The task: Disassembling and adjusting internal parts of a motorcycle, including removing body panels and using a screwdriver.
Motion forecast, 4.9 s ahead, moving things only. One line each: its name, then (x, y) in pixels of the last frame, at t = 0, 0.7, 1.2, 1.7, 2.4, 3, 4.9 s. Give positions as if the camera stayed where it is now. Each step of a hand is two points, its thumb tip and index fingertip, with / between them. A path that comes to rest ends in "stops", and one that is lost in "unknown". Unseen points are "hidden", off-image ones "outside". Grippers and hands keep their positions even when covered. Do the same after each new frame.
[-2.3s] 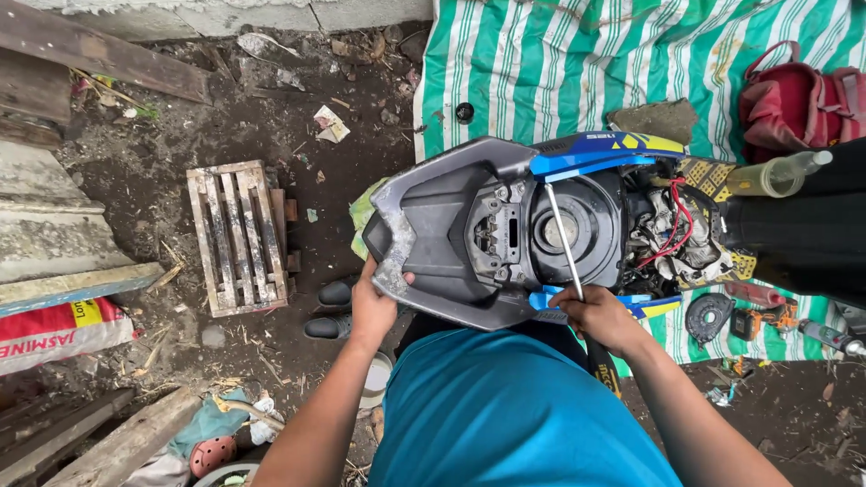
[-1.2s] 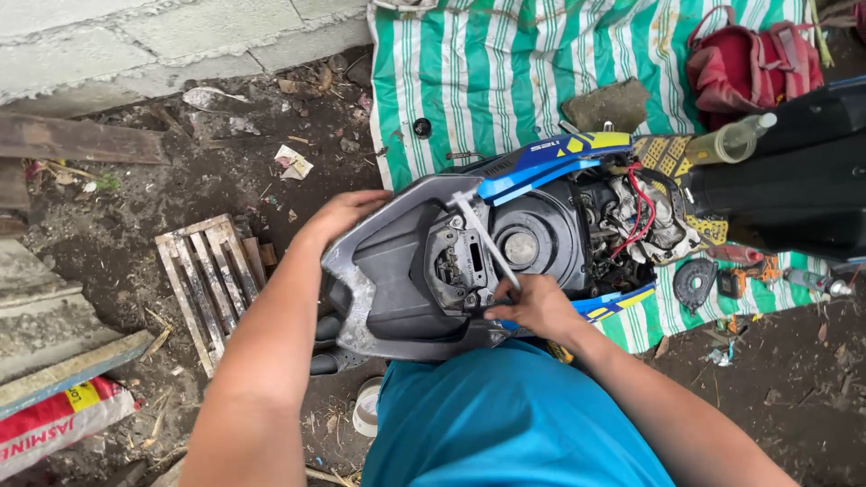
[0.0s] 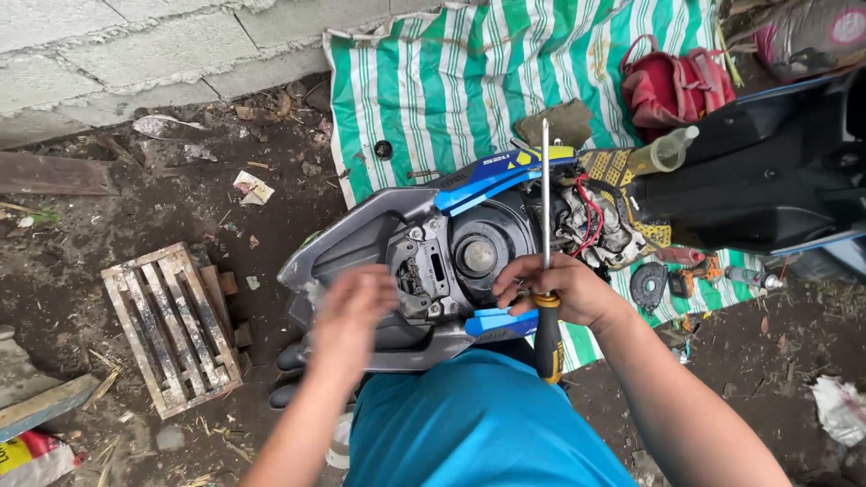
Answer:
long screwdriver with black and yellow handle: (547, 257) (575, 275) (591, 344) (572, 343) (585, 335) (588, 294) (622, 197)
small metal bolt: hidden (471, 289) (448, 291) (454, 294) hidden hidden hidden
left hand: (362, 278)/(375, 269) (472, 272)/(486, 260) (439, 259)/(451, 261) (451, 262)/(460, 265) (445, 286)/(454, 281) (417, 310)/(407, 312) (439, 318)/(438, 303)
right hand: (533, 295)/(495, 287) (568, 304)/(547, 294) (626, 394)/(592, 339) (614, 389)/(576, 342) (606, 375)/(583, 337) (578, 340)/(569, 322) (653, 250)/(652, 247)

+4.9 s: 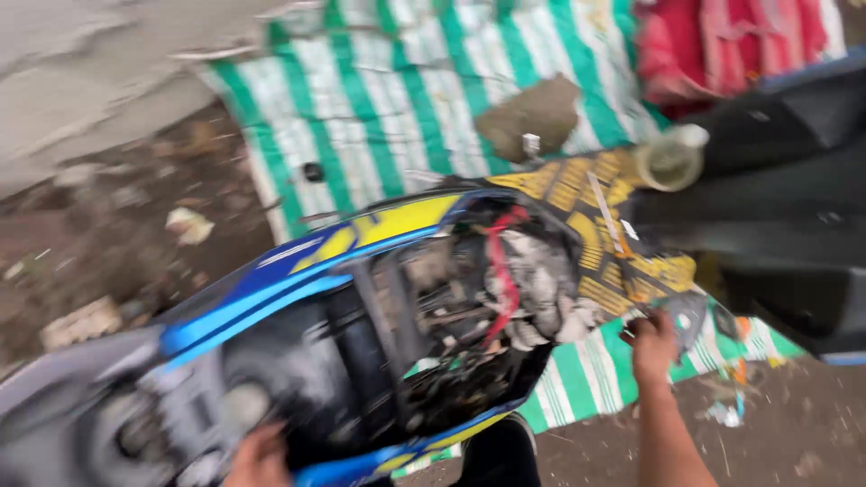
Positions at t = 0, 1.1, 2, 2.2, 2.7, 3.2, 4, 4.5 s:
grey motorcycle rear grab rail: (54, 386) (64, 461) outside stops
small black screwdriver: hidden (185, 391) outside outside outside outside (164, 451) (149, 422)
small metal bolt: hidden hidden outside outside outside outside (257, 386) (259, 376)
left hand: (279, 444)/(280, 425) outside/(133, 474) (119, 472)/(136, 456) (125, 464)/(140, 447) (107, 472)/(124, 455) (109, 469)/(128, 450) (232, 370)/(253, 349) (234, 361)/(247, 342)
right hand: (641, 319)/(642, 311) (185, 413)/(166, 366) outside outside outside outside (186, 467)/(167, 448) (172, 441)/(155, 429)

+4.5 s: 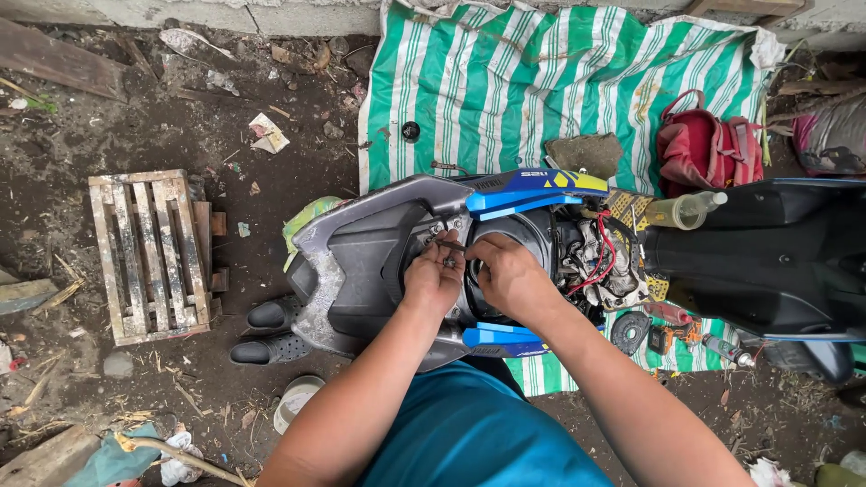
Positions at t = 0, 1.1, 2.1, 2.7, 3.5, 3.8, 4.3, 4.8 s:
small black screwdriver: (463, 249) (460, 224) hidden (455, 249) (509, 339) (519, 338) (610, 332) (582, 376)
left hand: (431, 244)/(445, 232) (423, 227)/(427, 220) (424, 226)/(423, 223) (417, 242)/(410, 230) (419, 245)/(412, 236) (463, 259)/(462, 259) (407, 225)/(402, 224) (430, 212)/(422, 192)
right hand: (486, 265)/(466, 255) (457, 234)/(463, 220) (468, 246)/(469, 227) (456, 259)/(456, 246) (518, 361)/(512, 328) (533, 317)/(520, 332) (587, 346)/(577, 329) (559, 383)/(556, 359)

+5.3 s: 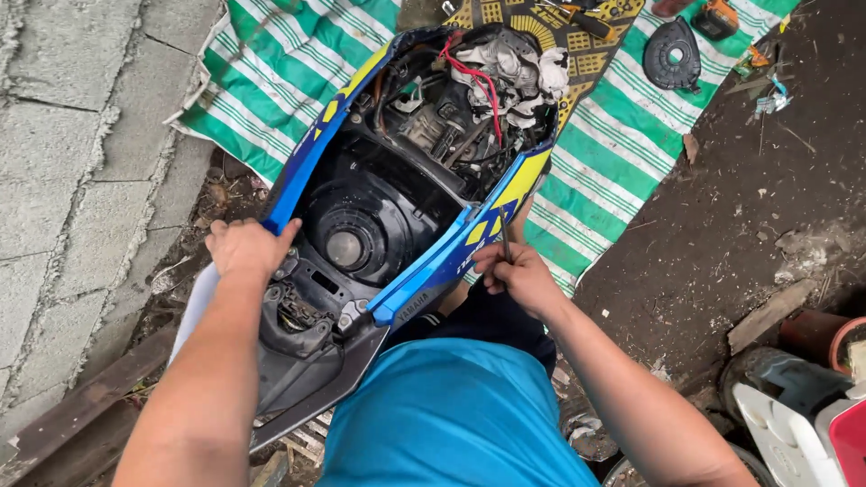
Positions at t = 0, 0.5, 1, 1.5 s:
small black screwdriver: (506, 250) (512, 248) (557, 216) (487, 181)
left hand: (300, 221)/(253, 234) (289, 220)/(252, 236) (283, 212)/(238, 228) (292, 223)/(244, 213)
right hand: (496, 273)/(475, 256) (505, 275)/(483, 260) (552, 239)/(528, 237) (505, 204)/(495, 202)

